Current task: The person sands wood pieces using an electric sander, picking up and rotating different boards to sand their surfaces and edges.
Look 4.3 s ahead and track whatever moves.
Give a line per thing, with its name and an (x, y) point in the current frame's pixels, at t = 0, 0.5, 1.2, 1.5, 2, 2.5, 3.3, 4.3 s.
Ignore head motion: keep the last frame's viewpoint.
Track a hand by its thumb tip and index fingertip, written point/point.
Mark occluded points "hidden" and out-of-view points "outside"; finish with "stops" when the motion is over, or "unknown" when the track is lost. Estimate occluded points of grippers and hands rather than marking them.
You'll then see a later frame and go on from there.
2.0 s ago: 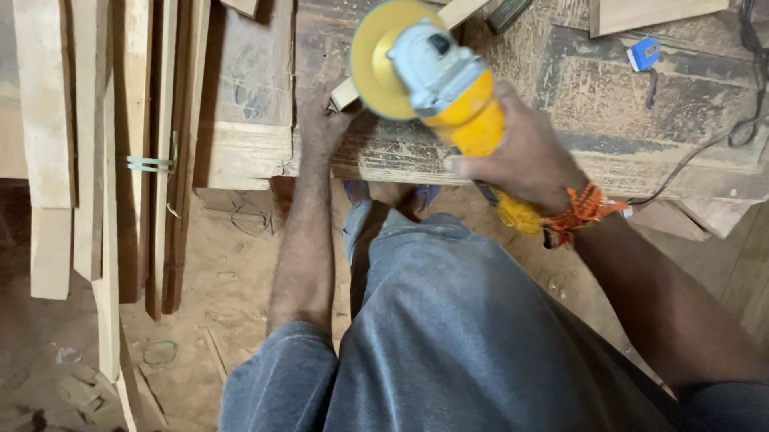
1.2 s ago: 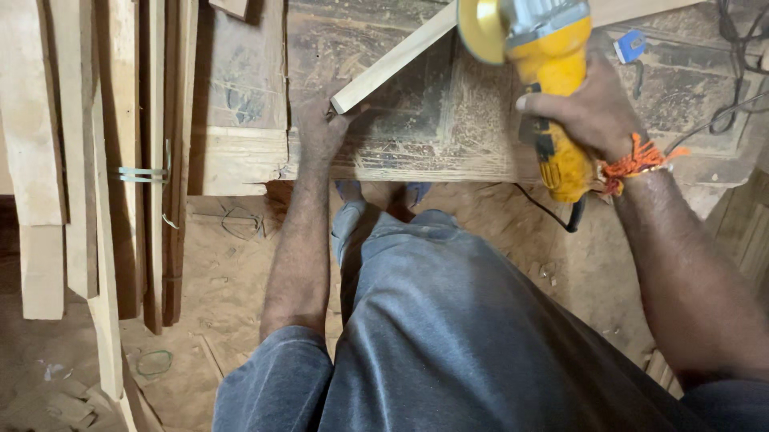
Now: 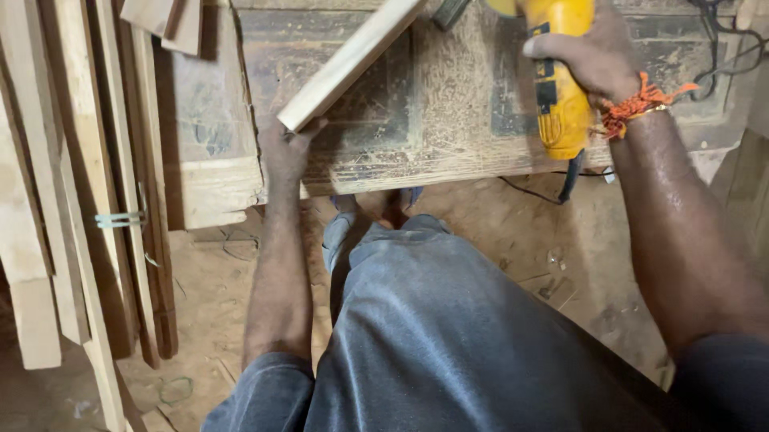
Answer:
yellow electric disc sander: (559, 42) (639, 92) (577, 62) (568, 37) (556, 22) outside outside outside
pale rectangular wooden board: (354, 62) (354, 59) (342, 76) stops
tan rectangular wooden board: (592, 5) (592, 5) (592, 5) (592, 5) (592, 5) (592, 5) outside (423, 74)
left hand: (322, 123)/(304, 100) (329, 127)/(316, 123) (515, 191)/(512, 149) (552, 194)/(536, 136) (611, 191)/(621, 143) (549, 32)/(509, 26) (583, 18)/(567, 15) (413, 152)/(395, 137)
right hand: (531, 55)/(541, 23) (621, 109)/(627, 95) (599, 72)/(608, 50) (619, 62)/(641, 19) (658, 142)/(606, 92) (740, 10)/outside outside outside

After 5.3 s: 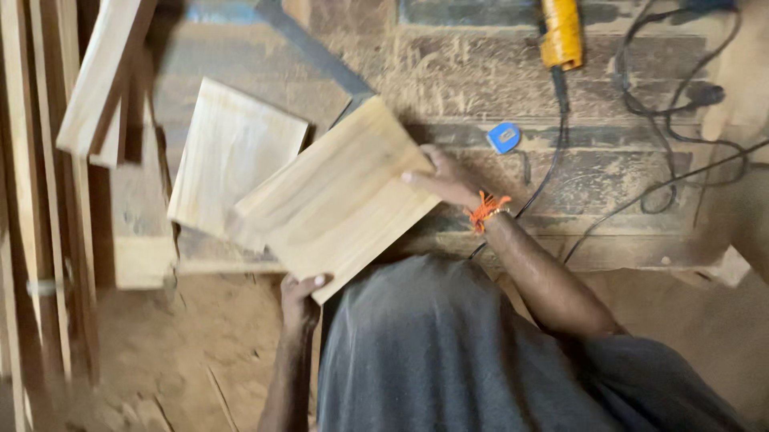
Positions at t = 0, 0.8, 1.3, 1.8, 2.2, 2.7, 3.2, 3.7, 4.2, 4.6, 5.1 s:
pale rectangular wooden board: (228, 154) hidden hidden (196, 177) (276, 208) (320, 166) (347, 169) (394, 164) (411, 160) (418, 159) (419, 161)
tan rectangular wooden board: (336, 198) (167, 197) (164, 194) (142, 219) (222, 249) (281, 220) (333, 209) (402, 198) (430, 191) (445, 189) (447, 191)
left hand: (323, 279)/(324, 263) (251, 251)/(245, 252) (203, 215)/(205, 224) (181, 258)/(184, 235) (186, 230)/(190, 194) (241, 191)/(239, 166) (262, 186)/(259, 162) (300, 173)/(289, 156) (333, 187)/(309, 164) (338, 184)/(317, 163) (338, 188)/(315, 168)
right hand: (408, 175)/(417, 148) (268, 140)/(268, 110) (261, 139)/(275, 102) (278, 178)/(271, 129) (370, 197)/(375, 176) (387, 193)/(404, 167) (411, 194)/(427, 171) (456, 195)/(501, 139) (489, 178)/(504, 153) (494, 179)/(497, 162) (497, 180)/(517, 152)

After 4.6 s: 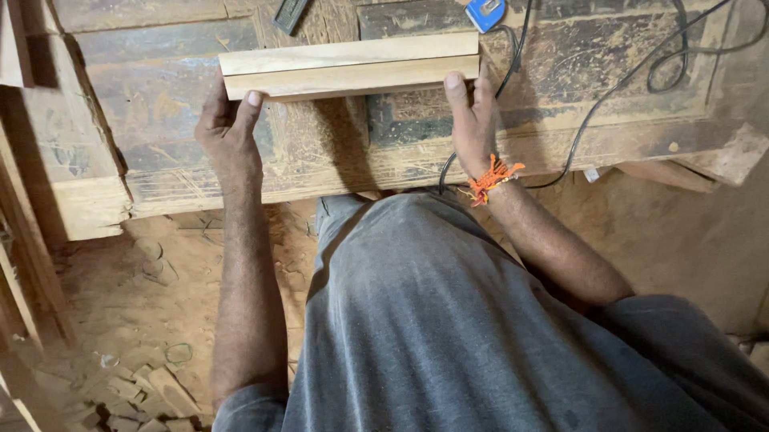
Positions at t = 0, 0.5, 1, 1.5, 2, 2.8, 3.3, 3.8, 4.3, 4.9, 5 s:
pale rectangular wooden board: (348, 53) (350, 54) (350, 48) (348, 62) (337, 59) (162, 96) (180, 107) (240, 146) (261, 145) (276, 148) (280, 145)
tan rectangular wooden board: (352, 79) (354, 78) (355, 75) (353, 89) (357, 132) (344, 104) (369, 93) (402, 73) (409, 76) (412, 86) (413, 84)
left hand: (256, 93)/(227, 66) (257, 99)/(226, 73) (257, 95)/(230, 69) (256, 112)/(238, 93) (248, 109)/(182, 54) (57, 147)/(85, 150) (92, 154)/(117, 153) (237, 217)/(224, 210) (255, 221)/(251, 217) (268, 221)/(260, 217) (269, 219)/(258, 217)
right hand: (452, 80)/(461, 60) (453, 80)/(484, 43) (453, 75)/(474, 39) (445, 87)/(489, 40) (447, 118)/(465, 104) (415, 68)/(417, 58) (433, 59)/(427, 53) (437, 60)/(432, 55) (445, 59)/(440, 57) stops

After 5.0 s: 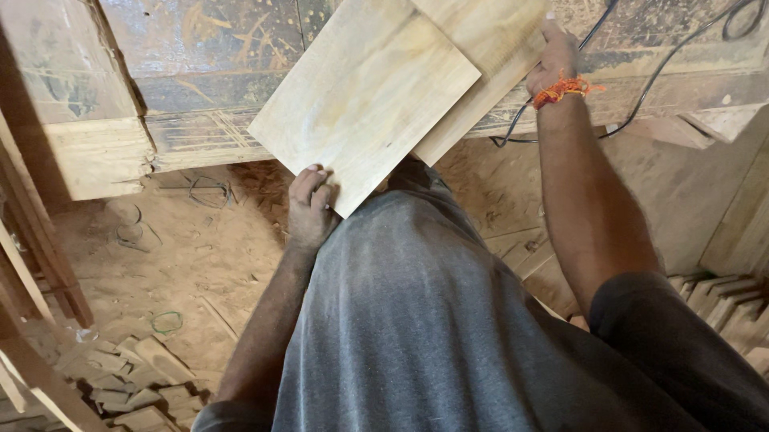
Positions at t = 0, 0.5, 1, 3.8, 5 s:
pale rectangular wooden board: (364, 100) (362, 94) (223, 3) (233, 13) (214, 1)
tan rectangular wooden board: (493, 46) (493, 51) (509, 17) outside (506, 0)
left hand: (339, 187)/(333, 184) (334, 191)/(323, 165) (174, 63)/(135, 42) (172, 74)/(176, 79) (173, 79)/(152, 77)
right hand: (544, 18)/(532, 14) (554, 16)/(564, 10) outside outside outside

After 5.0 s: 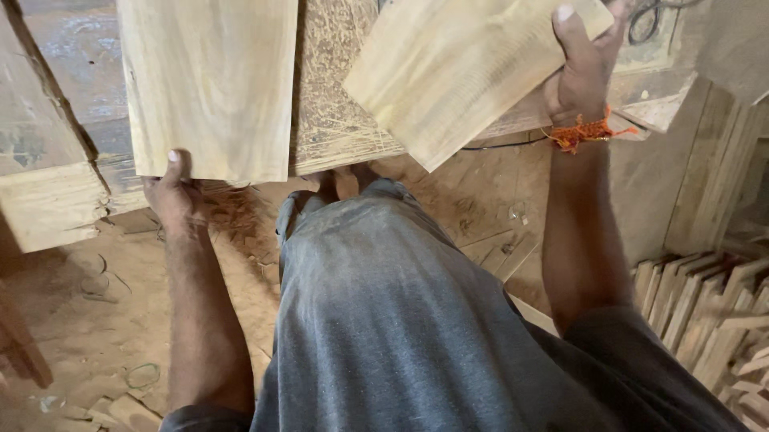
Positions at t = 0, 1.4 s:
tan rectangular wooden board: (469, 62) (452, 115)
right hand: (566, 11)/outside (541, 146)/(523, 141)

